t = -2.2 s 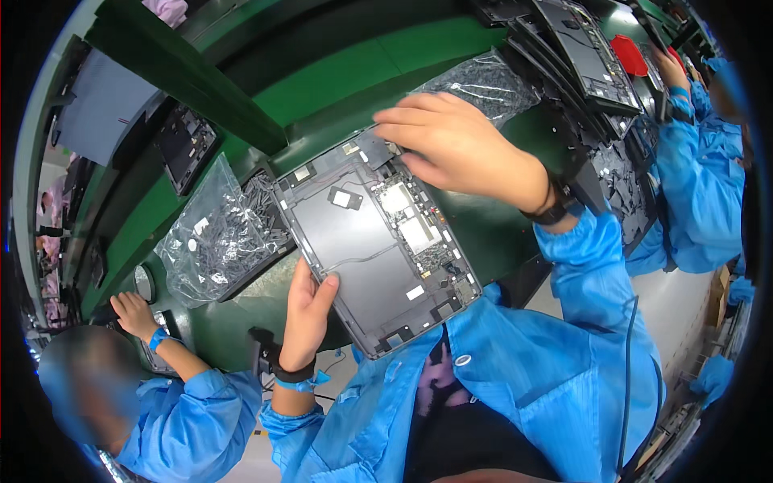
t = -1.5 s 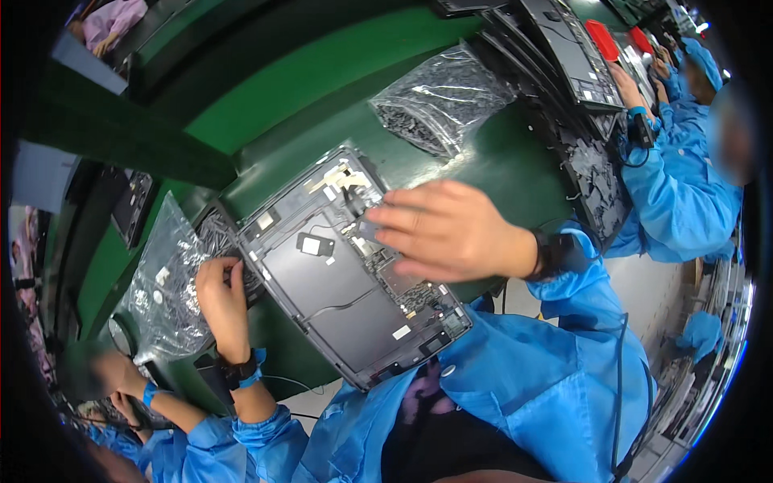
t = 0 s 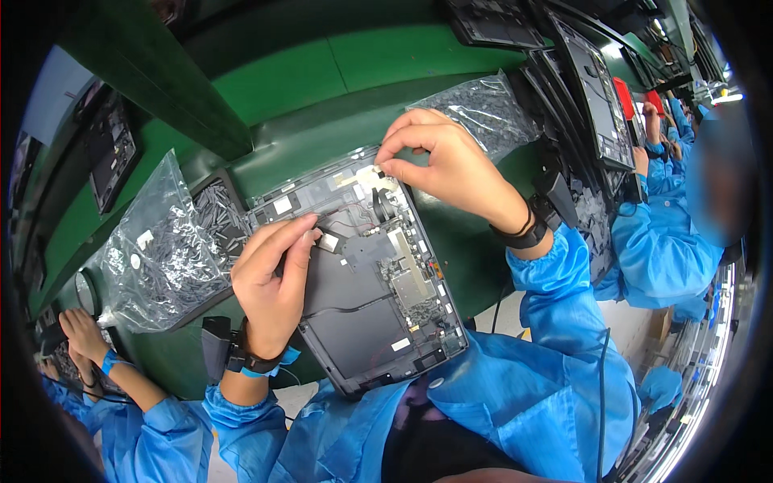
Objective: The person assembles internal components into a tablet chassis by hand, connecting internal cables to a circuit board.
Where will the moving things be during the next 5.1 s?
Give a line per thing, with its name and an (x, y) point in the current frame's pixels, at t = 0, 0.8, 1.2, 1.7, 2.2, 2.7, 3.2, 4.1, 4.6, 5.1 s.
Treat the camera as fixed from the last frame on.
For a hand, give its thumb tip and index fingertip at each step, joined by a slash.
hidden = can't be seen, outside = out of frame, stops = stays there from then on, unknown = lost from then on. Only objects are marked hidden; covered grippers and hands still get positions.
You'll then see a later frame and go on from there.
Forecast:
left hand: (307, 237)/(306, 216) (307, 236)/(303, 202) (333, 226)/(334, 170) (326, 166)/(328, 156) (340, 169)/(339, 163) (343, 175)/(342, 170) (361, 258)/(353, 243) (341, 173)/(338, 164) (341, 172)/(338, 162) (299, 334)/(265, 296)
right hand: (386, 167)/(384, 156) (401, 155)/(398, 135) (378, 220)/(372, 208) (390, 167)/(393, 162) (381, 158)/(385, 155) (375, 164)/(379, 158) (429, 202)/(425, 190) (399, 209)/(387, 191) (406, 217)/(378, 186) (386, 167)/(393, 115)

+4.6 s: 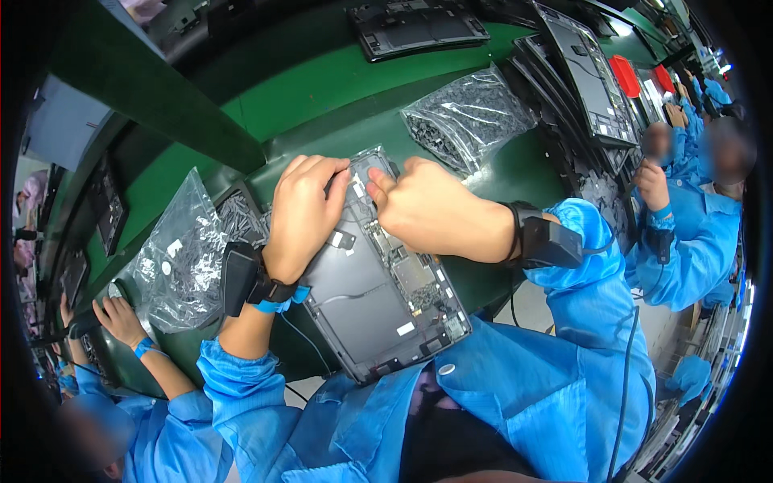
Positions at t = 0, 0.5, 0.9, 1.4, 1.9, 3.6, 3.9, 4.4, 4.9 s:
gray tablet chassis with circuit board: (374, 270) (369, 278) (360, 291) (168, 269) (164, 156) (142, 178) stops
gray tablet chassis with circuit board: (417, 30) (417, 30) (417, 30) (417, 30) (383, 37) (388, 288) stops
left hand: (346, 176)/(343, 168) (317, 326)/(286, 292) (329, 335)/(306, 297) (153, 321)/(148, 296) (150, 170)/(149, 164) (325, 320)/(310, 300) (259, 255)/(256, 250) (255, 241)/(251, 240) (233, 248)/(229, 232)
right hand: (410, 213)/(382, 187) (384, 168)/(390, 121) (415, 268)/(423, 206) (386, 105)/(370, 91) (430, 41)/(450, 41) (403, 227)/(383, 207) (432, 266)/(412, 251) (427, 137)/(426, 134) (413, 139)/(415, 136)

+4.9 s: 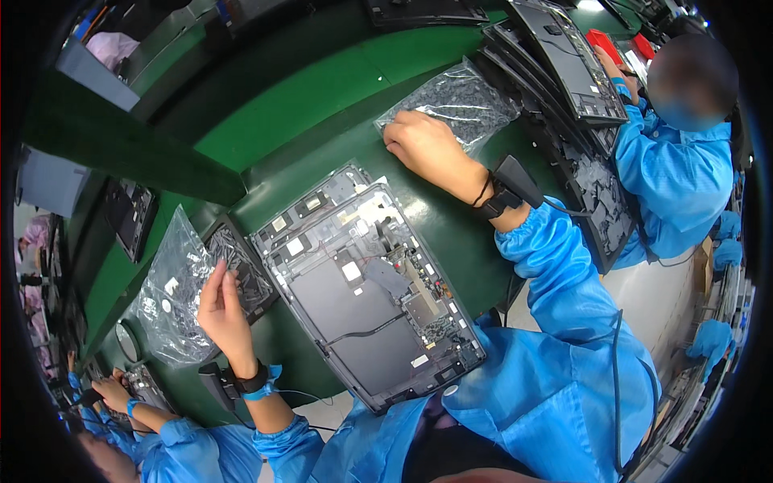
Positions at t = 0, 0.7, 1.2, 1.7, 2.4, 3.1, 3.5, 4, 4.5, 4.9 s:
small dark plastic strip: (226, 264) (301, 242) (314, 240) (309, 239) (315, 243) (311, 244) (311, 244) (312, 245) (312, 245) (336, 243)
left hand: (228, 273)/(223, 258) (292, 246)/(292, 235) (306, 249)/(310, 232) (302, 249)/(302, 236) (308, 252)/(306, 238) (304, 252)/(303, 241) (305, 252)/(304, 239) (306, 253)/(305, 240) (304, 252)/(302, 241) (324, 251)/(310, 225)
right hand: (398, 145)/(400, 142) (405, 171)/(396, 162) (398, 192)/(396, 180) (401, 193)/(391, 174) (399, 191)/(388, 175) (397, 195)/(383, 179) (397, 197)/(380, 163) (400, 198)/(387, 174) (397, 194)/(383, 174) (372, 232)/(366, 218)

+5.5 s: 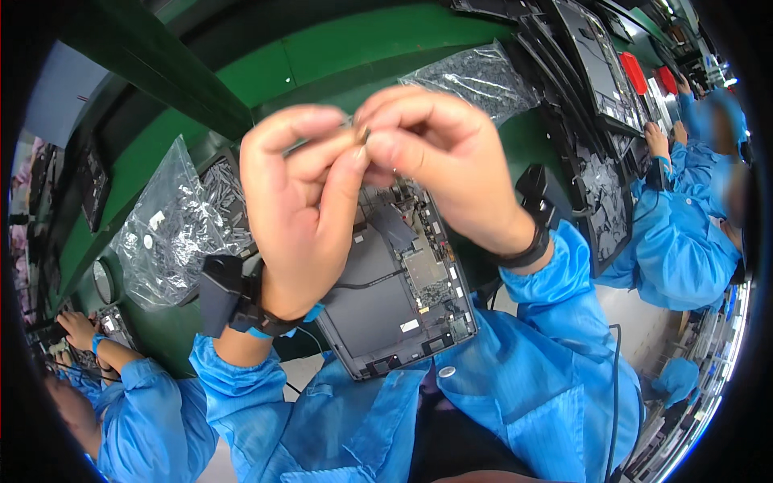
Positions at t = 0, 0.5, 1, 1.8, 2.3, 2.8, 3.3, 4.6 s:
gray tablet chassis with circuit board: (384, 263) (384, 263) (386, 256) (390, 258) (388, 260) (394, 254) (392, 258) (282, 9)
left hand: (356, 154)/(321, 111) (344, 144)/(346, 131) (363, 150)/(359, 141) (358, 149)/(356, 142) (348, 149)/(346, 139) (357, 150)/(351, 143) (353, 152)/(350, 145) (256, 241)/(259, 222)
right hand: (384, 135)/(369, 128) (396, 131)/(398, 122) (393, 143)/(398, 136) (401, 149)/(398, 138) (428, 247)/(411, 230) (421, 190)/(402, 167) (421, 196)/(392, 168) (315, 12)/(308, 11)

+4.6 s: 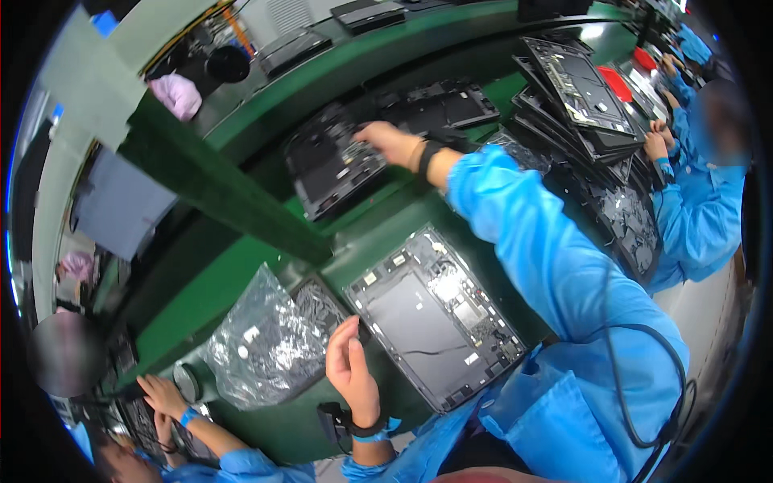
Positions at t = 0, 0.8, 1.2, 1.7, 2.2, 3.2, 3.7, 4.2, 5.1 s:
gray tablet chassis with circuit board: (336, 162) (298, 197) stops
gray tablet chassis with circuit board: (444, 109) (415, 121) (396, 126) (453, 231) (430, 337) (441, 333) stops
left hand: (353, 342)/(353, 327) (343, 343)/(346, 330) (361, 321)/(367, 306) (386, 253)/(390, 234) (394, 369)/(377, 343) (419, 296)/(414, 278) (370, 335)/(366, 315) (315, 321)/(313, 314) (332, 318)/(330, 308)
right hand: (349, 143)/(342, 143) (441, 107)/(462, 101) (432, 91)/(428, 101) (502, 263)/(491, 239) (483, 258)/(474, 251) (482, 318)/(464, 307) (468, 205)/(465, 199) (468, 202)/(467, 196) (453, 237)/(446, 228)

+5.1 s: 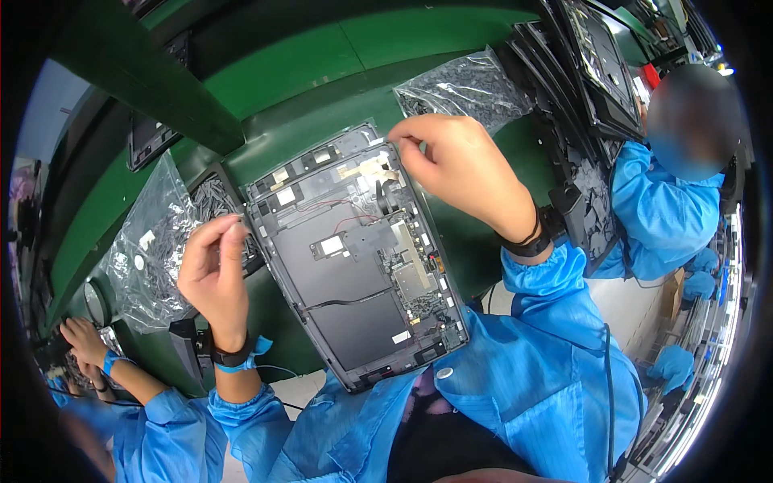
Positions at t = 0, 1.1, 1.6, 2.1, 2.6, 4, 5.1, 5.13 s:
small dark plastic strip: (243, 221) (293, 202) (298, 201) (334, 189) hidden hidden hidden hidden
left hand: (232, 227)/(231, 213) (284, 217)/(281, 198) (292, 215)/(288, 193) (322, 207)/(305, 173) (319, 144)/(320, 132) (345, 221)/(330, 197) (340, 145)/(339, 135) (340, 146)/(340, 136)
right hand: (406, 148)/(399, 134) (391, 147)/(393, 133) (395, 144)/(395, 131) (347, 201)/(345, 179) (382, 138)/(385, 131) (400, 147)/(400, 134) (409, 196)/(395, 178) (408, 194)/(395, 176)

